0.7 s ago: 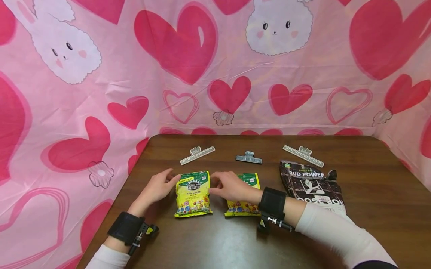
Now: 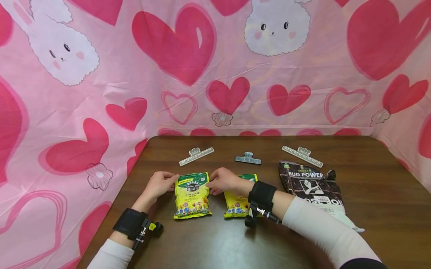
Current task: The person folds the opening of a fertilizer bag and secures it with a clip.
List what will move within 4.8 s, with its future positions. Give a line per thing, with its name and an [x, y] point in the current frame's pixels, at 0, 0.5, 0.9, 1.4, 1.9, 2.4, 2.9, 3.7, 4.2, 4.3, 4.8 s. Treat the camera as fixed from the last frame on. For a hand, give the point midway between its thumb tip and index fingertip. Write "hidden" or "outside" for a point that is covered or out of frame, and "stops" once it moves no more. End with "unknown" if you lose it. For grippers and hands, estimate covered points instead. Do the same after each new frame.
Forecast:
yellow and green fertilizer bag: [192, 195] [192, 195] [192, 192] [194, 186] [194, 183] [195, 185] stops
left hand: [173, 179] [175, 178] [174, 173] [174, 168] [174, 166] [175, 166] [175, 171] [181, 174] stops
right hand: [204, 184] [204, 184] [205, 180] [207, 176] [207, 175] [209, 177] [209, 176] [204, 177] stops

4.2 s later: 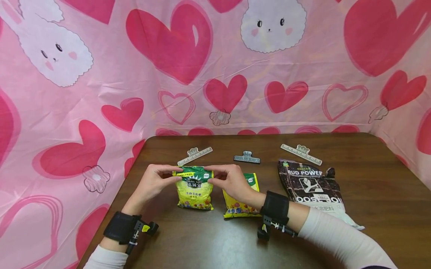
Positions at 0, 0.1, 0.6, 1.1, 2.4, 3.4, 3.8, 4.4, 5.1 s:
left hand: [178, 175] [178, 175] [178, 176] [172, 178] [179, 181] [185, 184] [186, 185] [184, 185] [183, 186]
right hand: [202, 177] [202, 176] [204, 177] [212, 176] [190, 183] [190, 183] [192, 184] [198, 185] [200, 187]

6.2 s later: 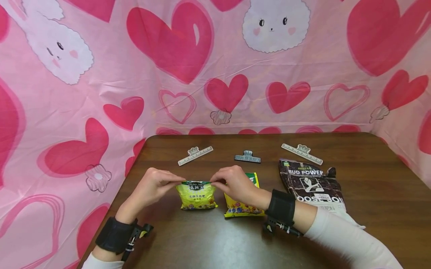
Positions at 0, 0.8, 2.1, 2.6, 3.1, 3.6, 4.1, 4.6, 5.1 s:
white piano-key clip: [195, 154] [195, 154] [195, 154] [196, 154] [196, 154] [197, 154] [193, 150] [186, 151] [185, 156]
left hand: [178, 185] [179, 176] [188, 148] [189, 149] [191, 153] [192, 150] [188, 149] [184, 147] [182, 153]

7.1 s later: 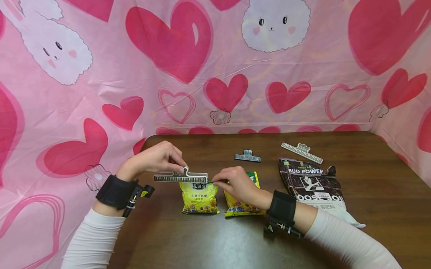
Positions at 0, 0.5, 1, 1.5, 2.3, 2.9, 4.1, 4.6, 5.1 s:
white piano-key clip: [181, 177] [184, 179] [186, 179] [186, 178] [188, 175] [187, 175] [187, 176] [189, 177] [190, 176]
left hand: [182, 173] [185, 175] [186, 176] [186, 176] [189, 174] [187, 173] [189, 173] stops
right hand: [209, 185] [209, 184] [209, 185] [210, 184] [210, 183] [209, 182] [213, 179] stops

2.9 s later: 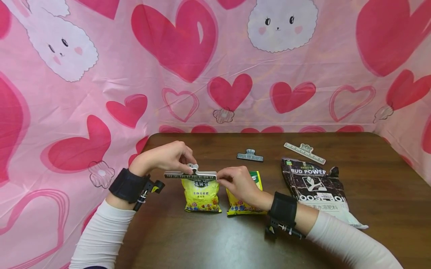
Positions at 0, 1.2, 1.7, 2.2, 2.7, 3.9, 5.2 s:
left hand: [191, 173] [193, 172] [194, 173] [195, 172] [197, 171] [189, 174] [179, 173]
right hand: [212, 182] [217, 178] [218, 178] [218, 177] [221, 177] [212, 179] [206, 179]

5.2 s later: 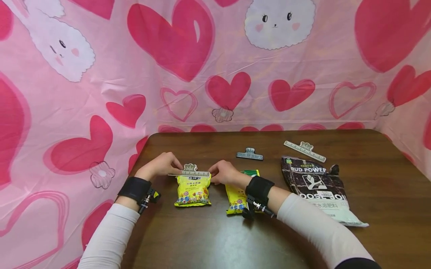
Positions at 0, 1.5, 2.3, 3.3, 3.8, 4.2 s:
yellow and green fertilizer bag: [238, 197] [238, 197] [240, 195] [241, 193] [241, 191] [245, 185]
left hand: [179, 173] [221, 172] [226, 179] [225, 178] [227, 174] [231, 165]
right hand: [205, 178] [258, 174] [254, 182] [255, 179] [260, 176] [264, 172]

